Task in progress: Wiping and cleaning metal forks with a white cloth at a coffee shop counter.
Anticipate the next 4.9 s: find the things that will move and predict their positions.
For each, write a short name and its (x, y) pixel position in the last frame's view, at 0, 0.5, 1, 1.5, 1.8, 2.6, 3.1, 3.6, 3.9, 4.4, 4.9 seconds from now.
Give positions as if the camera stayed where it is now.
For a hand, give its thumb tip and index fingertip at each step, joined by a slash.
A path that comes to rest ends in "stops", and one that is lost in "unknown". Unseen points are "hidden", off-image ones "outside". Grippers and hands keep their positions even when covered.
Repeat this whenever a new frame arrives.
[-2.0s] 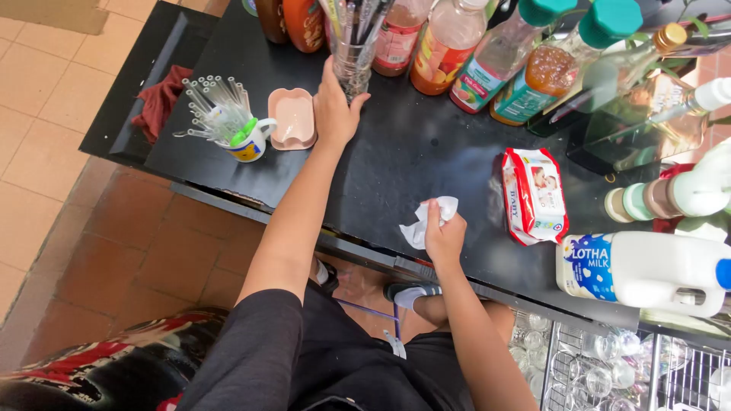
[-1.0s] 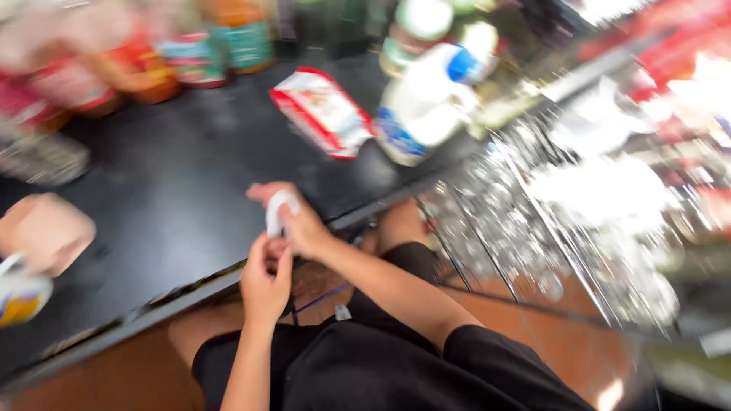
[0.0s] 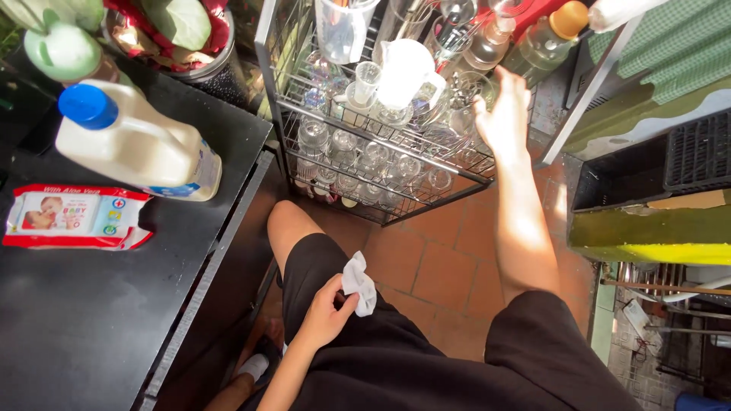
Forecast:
white wipe cloth: (359, 283) (369, 288) (358, 282) (348, 277) (346, 283) (229, 331) (222, 375) outside (221, 360) (223, 358) (211, 369)
glass cup of metal forks: hidden hidden (470, 93) (486, 93) (489, 87) (337, 238) (19, 389) outside stops
left hand: (358, 297)/(358, 287) (367, 300)/(369, 291) (357, 293)/(359, 285) (346, 289)/(347, 282) (345, 294)/(346, 286) (230, 339)/(226, 319) (216, 391)/(204, 374) outside/(198, 409) (222, 380)/(221, 376) (218, 371)/(217, 362) (201, 383)/(207, 380)
right hand: (477, 100)/(500, 66) (459, 108)/(476, 80) (456, 111)/(488, 86) (472, 102)/(506, 81) (469, 104)/(506, 83) (356, 238)/(353, 163) (81, 378)/(17, 344) outside/(57, 393) (232, 361)/(228, 356) (227, 353)/(226, 350) (225, 373)/(217, 360)

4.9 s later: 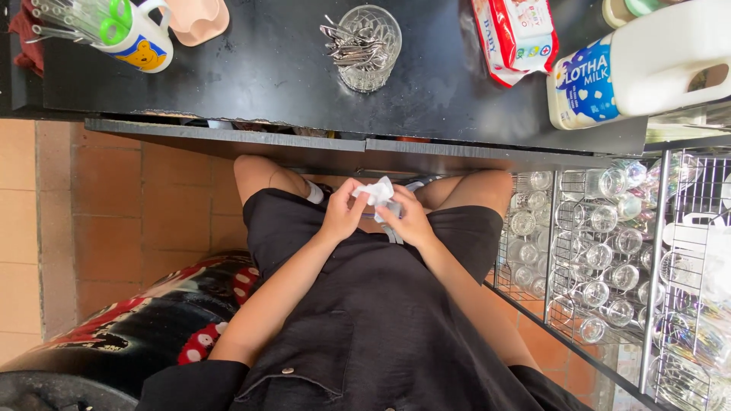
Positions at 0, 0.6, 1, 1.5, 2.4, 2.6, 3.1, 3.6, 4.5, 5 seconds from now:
white wipe cloth: (377, 194) (382, 204) (385, 208) (392, 211) (385, 198) (398, 186) (421, 183) (418, 188) (410, 176) (414, 168)
small metal fork: hidden hidden hidden hidden hidden hidden hidden outside (409, 179) (397, 183)
left hand: (367, 194)/(365, 195) (383, 201)/(372, 191) (370, 193)/(373, 191) (379, 204)/(379, 198) (371, 185)/(375, 187) (356, 166)/(360, 171) outside outside (376, 187)/(383, 197) (392, 193)/(395, 190)
right hand: (379, 209)/(380, 195) (389, 201)/(385, 197) (398, 194)/(387, 191) (391, 203)/(388, 193) (403, 186)/(391, 182) (427, 176)/(418, 172) (423, 183)/(412, 177) (421, 187)/(408, 182) (415, 186)/(408, 178) (416, 173)/(411, 166)

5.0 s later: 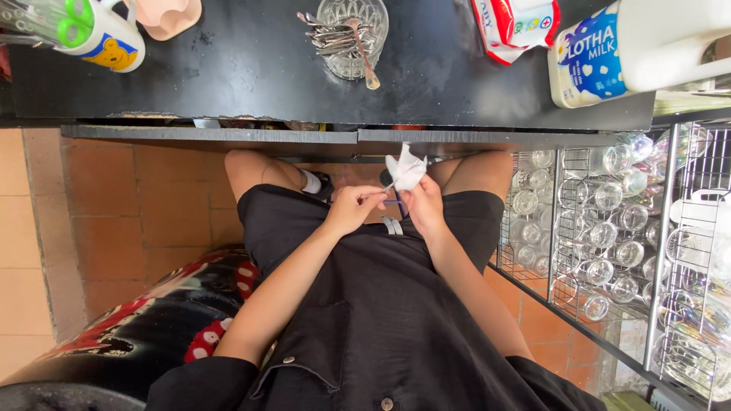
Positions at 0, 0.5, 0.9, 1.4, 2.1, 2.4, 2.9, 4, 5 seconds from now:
white wipe cloth: (405, 170) (396, 178) (393, 178) (413, 170) (420, 167) (403, 175) (402, 183) stops
right hand: (407, 175)/(402, 169) (394, 189)/(387, 185) (397, 191)/(390, 187) (411, 176)/(406, 176) (422, 171)/(416, 165) (400, 180)/(396, 175) (404, 183)/(397, 178) (392, 186)/(385, 181) (401, 179)/(392, 176)

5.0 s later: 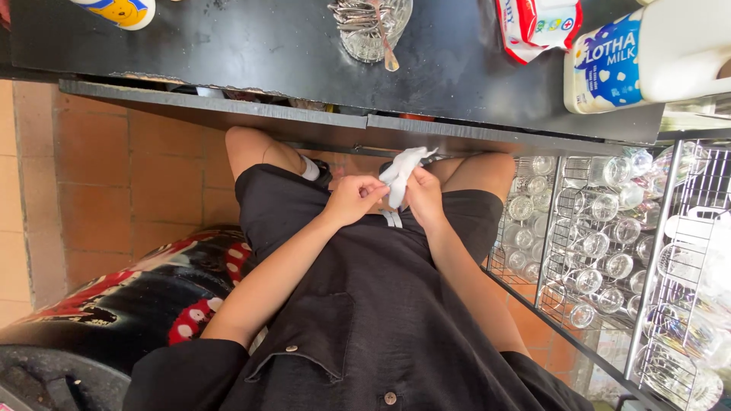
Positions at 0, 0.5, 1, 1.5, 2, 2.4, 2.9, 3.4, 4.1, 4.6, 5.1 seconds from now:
white wipe cloth: (404, 171) (425, 161) (408, 169) (438, 161) (417, 167) (417, 167) (421, 165) (400, 179) (413, 170) (421, 166) (420, 167)
small metal fork: (387, 184) (399, 179) (393, 182) (399, 169) (395, 186) (393, 187) (393, 185) (399, 168) (390, 188) stops
right hand: (406, 169)/(397, 166) (421, 162)/(417, 158) (406, 171)/(400, 166) (438, 162)/(435, 162) (416, 164)/(409, 161) (417, 169)/(412, 172) (412, 166)/(413, 155) (395, 180)/(391, 173) (408, 172)/(403, 168) (414, 171)/(410, 163) (413, 168)/(409, 163)

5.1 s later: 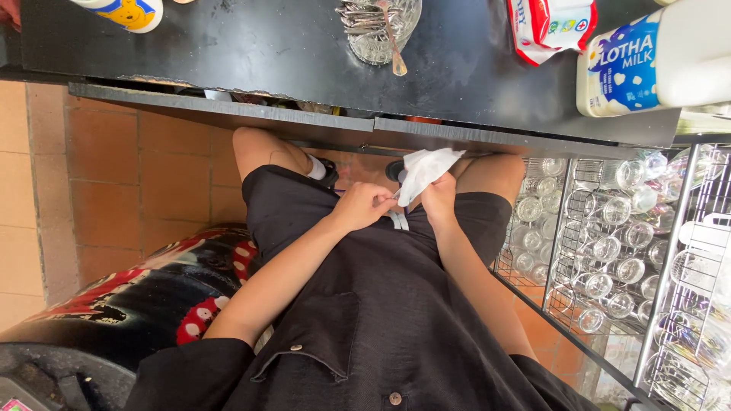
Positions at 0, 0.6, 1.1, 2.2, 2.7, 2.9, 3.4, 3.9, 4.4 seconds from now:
white wipe cloth: (425, 170) (406, 183) (425, 173) (413, 182) (419, 173) (426, 171) (433, 169) (421, 172) (425, 174)
small metal fork: (399, 192) (410, 173) (393, 191) (407, 172) (395, 191) stops
right hand: (417, 171)/(413, 165) (397, 185)/(391, 178) (421, 169)/(415, 162) (408, 185)/(404, 180) (414, 171)/(406, 166) (420, 167)/(410, 165) (437, 161)/(426, 153) (415, 170)/(409, 162) (415, 169)/(411, 163)

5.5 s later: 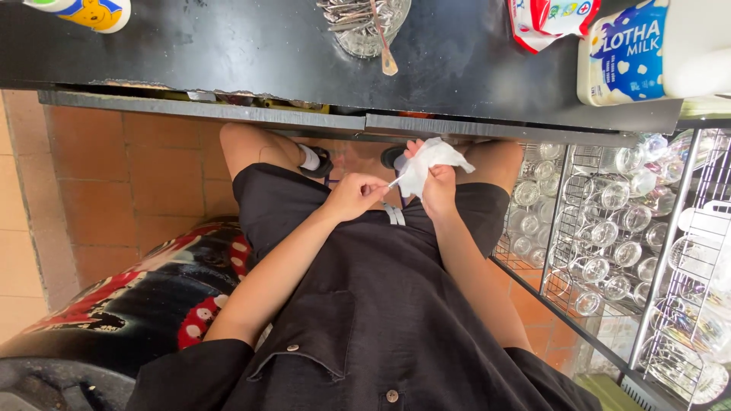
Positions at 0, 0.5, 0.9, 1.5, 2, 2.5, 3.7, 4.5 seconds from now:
white wipe cloth: (431, 163) (431, 160) (423, 158) (406, 169) (419, 167) (404, 176) (403, 172) (415, 159)
small metal fork: (395, 182) (395, 181) (394, 174) (385, 181) (388, 187) (385, 181) (397, 156) (392, 173)
right hand: (417, 159)/(417, 141) (415, 157)/(417, 139) (411, 160)/(406, 149) (396, 171)/(390, 167) (410, 161)/(407, 149) (392, 179)/(387, 173) (391, 172)/(385, 164) (405, 156)/(397, 155)

